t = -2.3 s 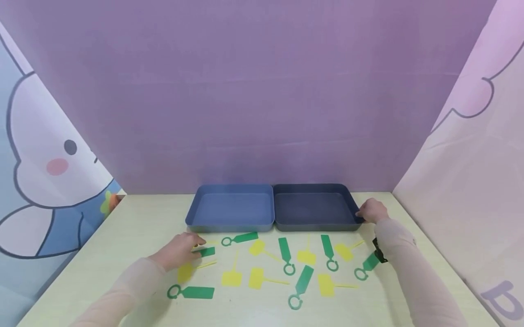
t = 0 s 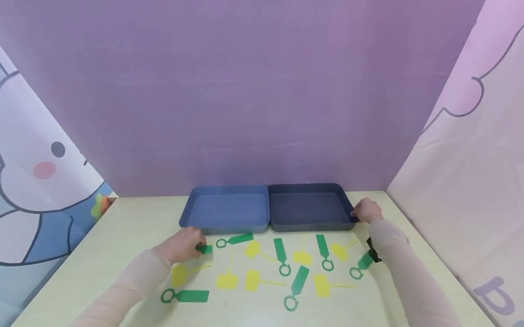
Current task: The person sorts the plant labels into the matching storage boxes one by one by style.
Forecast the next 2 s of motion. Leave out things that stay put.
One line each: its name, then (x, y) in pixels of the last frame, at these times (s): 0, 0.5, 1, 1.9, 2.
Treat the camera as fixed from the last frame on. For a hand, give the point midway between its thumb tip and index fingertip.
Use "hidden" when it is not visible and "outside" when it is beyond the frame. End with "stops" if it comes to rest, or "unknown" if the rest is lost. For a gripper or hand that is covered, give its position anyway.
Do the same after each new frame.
green ring plant label: (201, 250) (220, 251) (241, 240) (275, 220) (277, 220)
left hand: (198, 254) (214, 251) (239, 244) (275, 222) (277, 221)

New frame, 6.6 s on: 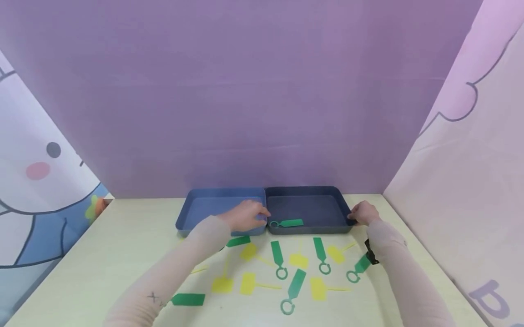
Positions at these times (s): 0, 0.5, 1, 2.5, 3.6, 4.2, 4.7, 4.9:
green ring plant label: (183, 300) (183, 300) (183, 300) (185, 298) (202, 273) (237, 241) (266, 227) (277, 221)
left hand: (268, 221) (236, 252) (204, 287) (195, 299) (211, 273) (245, 243) (271, 228) (281, 223)

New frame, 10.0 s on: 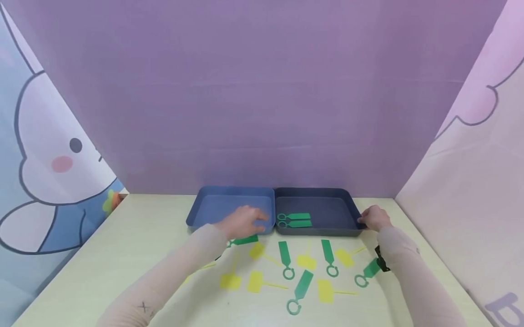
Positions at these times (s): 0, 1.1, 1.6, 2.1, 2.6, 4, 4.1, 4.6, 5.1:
green ring plant label: (242, 241) (242, 241) (246, 241) (247, 242) (247, 242) (297, 217) (301, 216) (317, 218) (319, 223)
left hand: (266, 226) (242, 245) (247, 245) (246, 244) (247, 244) (297, 218) (302, 216) (319, 219) (318, 223)

